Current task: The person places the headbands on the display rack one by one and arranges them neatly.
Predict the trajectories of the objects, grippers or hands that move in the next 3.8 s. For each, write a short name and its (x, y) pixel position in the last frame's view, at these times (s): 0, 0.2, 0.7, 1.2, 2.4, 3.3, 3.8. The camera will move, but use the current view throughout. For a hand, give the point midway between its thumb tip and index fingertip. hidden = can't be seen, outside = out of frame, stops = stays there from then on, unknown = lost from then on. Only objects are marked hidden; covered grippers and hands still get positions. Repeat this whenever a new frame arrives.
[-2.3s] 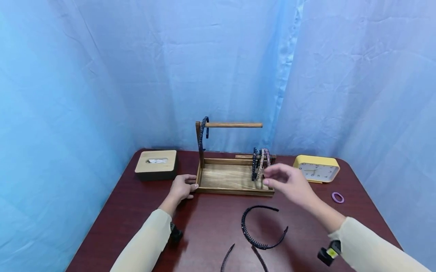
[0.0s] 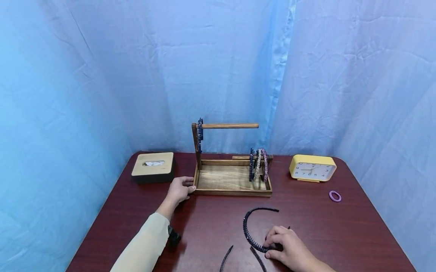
black toothed headband: (247, 232) (247, 232) (254, 222) (257, 225) (263, 218) (280, 156) (275, 122)
right hand: (267, 249) (267, 247) (272, 234) (272, 233) (275, 236) (286, 180) (275, 138)

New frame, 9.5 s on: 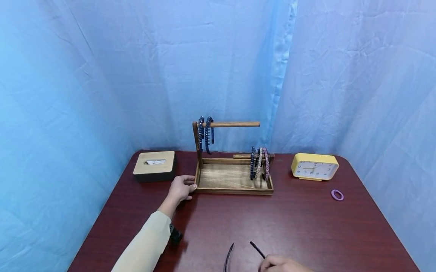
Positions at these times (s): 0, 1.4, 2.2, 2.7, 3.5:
dark wavy toothed headband: (261, 255) (258, 223) (270, 197) (273, 181) (287, 122)
right hand: outside (274, 236) (285, 206) (282, 196) (289, 135)

